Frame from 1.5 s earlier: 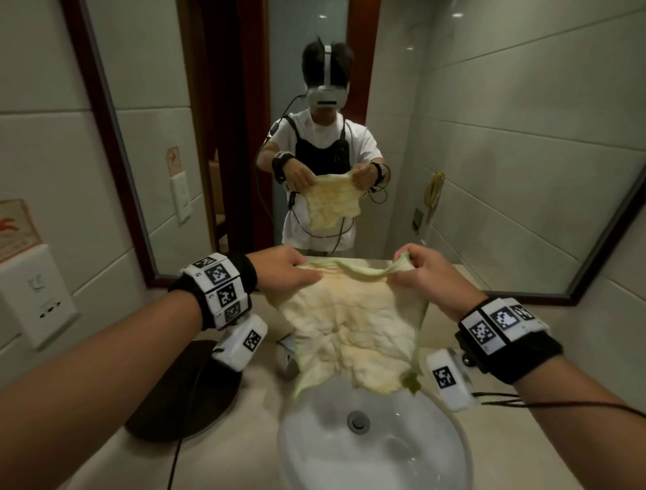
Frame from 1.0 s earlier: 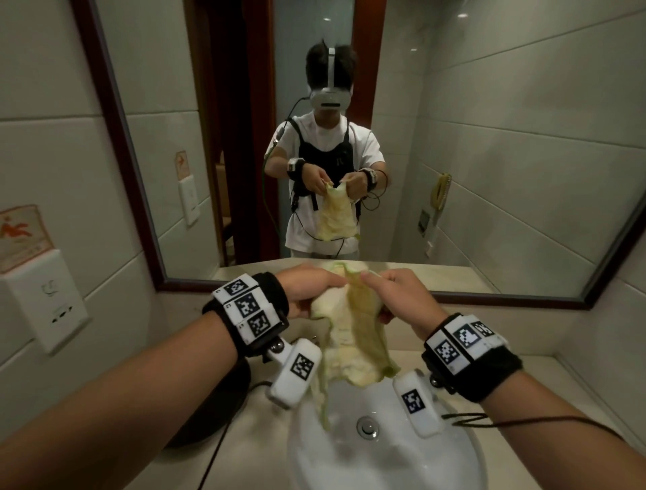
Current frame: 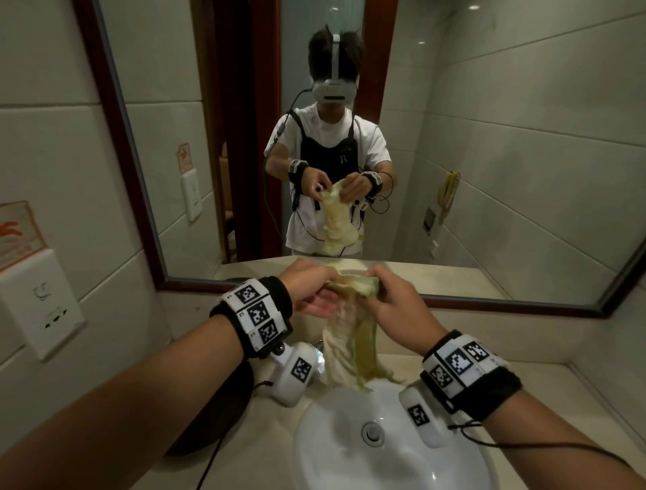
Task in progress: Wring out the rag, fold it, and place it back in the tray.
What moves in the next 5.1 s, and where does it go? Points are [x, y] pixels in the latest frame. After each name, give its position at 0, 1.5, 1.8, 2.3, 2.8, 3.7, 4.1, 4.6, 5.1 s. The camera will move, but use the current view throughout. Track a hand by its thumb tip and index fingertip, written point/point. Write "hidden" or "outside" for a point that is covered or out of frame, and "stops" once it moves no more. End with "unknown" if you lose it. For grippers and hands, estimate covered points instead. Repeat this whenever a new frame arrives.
pale yellow rag with green trim: [352, 333] [354, 333] [354, 343] [325, 340] [306, 341] [303, 333] [299, 326] [295, 339] [301, 343]
left hand: [338, 281]/[335, 277] [352, 307]/[338, 278] [359, 299]/[347, 296] [349, 291]/[343, 284] [310, 279]/[301, 276] [291, 267]/[284, 265] [294, 265]/[286, 263] [279, 277]/[270, 279] [276, 275]/[266, 280]
right hand: [360, 295]/[360, 290] [372, 287]/[372, 270] [364, 287]/[369, 275] [335, 353]/[331, 335] [329, 375]/[318, 359] [352, 350]/[331, 344] [320, 372]/[331, 366] [334, 365]/[339, 368] [339, 360]/[347, 365]

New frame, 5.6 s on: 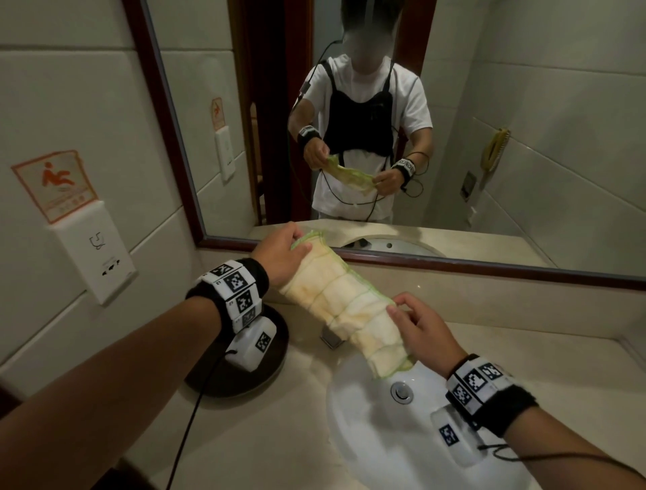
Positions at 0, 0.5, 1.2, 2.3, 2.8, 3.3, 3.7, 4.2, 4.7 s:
pale yellow rag with green trim: [346, 302] [346, 305] [352, 312] [365, 336] [381, 375] [371, 360] [367, 343] [354, 322] [353, 290]
left hand: [309, 241]/[302, 242] [306, 243]/[300, 245] [313, 250]/[306, 252] [366, 251]/[359, 249] [360, 304]/[358, 323] [358, 324]/[354, 314] [355, 321]/[352, 304] [339, 316]/[339, 277] [331, 268]/[332, 262]
right hand: [389, 306]/[388, 316] [394, 342]/[393, 325] [408, 337]/[409, 330] [358, 348]/[347, 333] [377, 332]/[366, 331] [381, 329]/[374, 334] [383, 324]/[384, 320] [377, 319]/[377, 291] [381, 272]/[378, 268]

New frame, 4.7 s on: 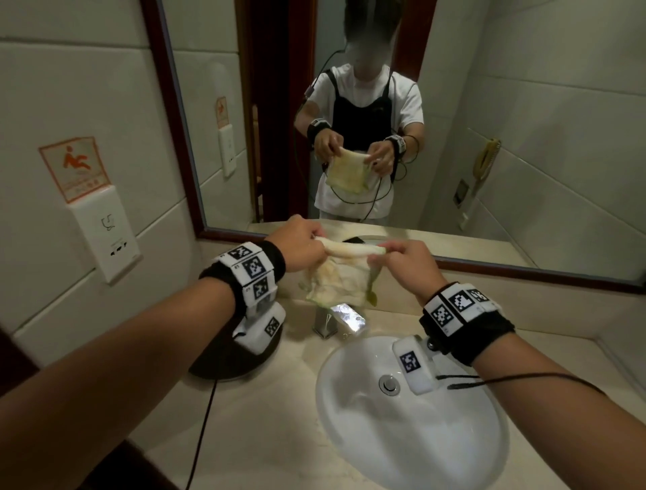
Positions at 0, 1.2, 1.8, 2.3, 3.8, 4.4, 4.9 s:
pale yellow rag with green trim: [343, 274] [322, 338] [298, 366] [287, 395] [280, 419] [287, 444] [277, 405]
left hand: [324, 254]/[325, 248] [312, 332]/[310, 339] [290, 362]/[291, 361] [278, 413]/[269, 395] [263, 421]/[242, 411] [272, 457]/[262, 464] [264, 419]/[256, 418]
right hand: [370, 259]/[367, 255] [336, 318]/[332, 301] [308, 361]/[302, 332] [307, 388]/[293, 358] [291, 389]/[285, 371] [296, 408]/[293, 399] [290, 376]/[288, 368]

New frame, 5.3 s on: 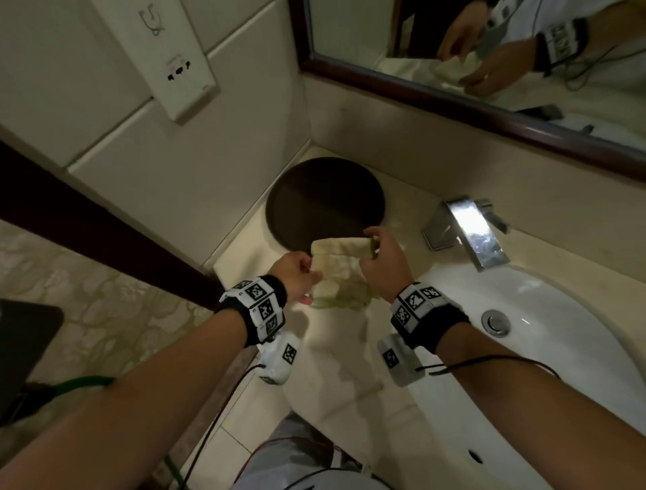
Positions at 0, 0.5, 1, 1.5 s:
pale yellow rag with green trim: [340, 272] [327, 219] [318, 205] [320, 204]
left hand: [320, 272]/[316, 271] [310, 214]/[306, 213] [301, 202]/[296, 198] [300, 216]/[303, 209]
right hand: [365, 259]/[363, 232] [350, 206]/[351, 187] [335, 195]/[341, 177] [326, 218]/[333, 202]

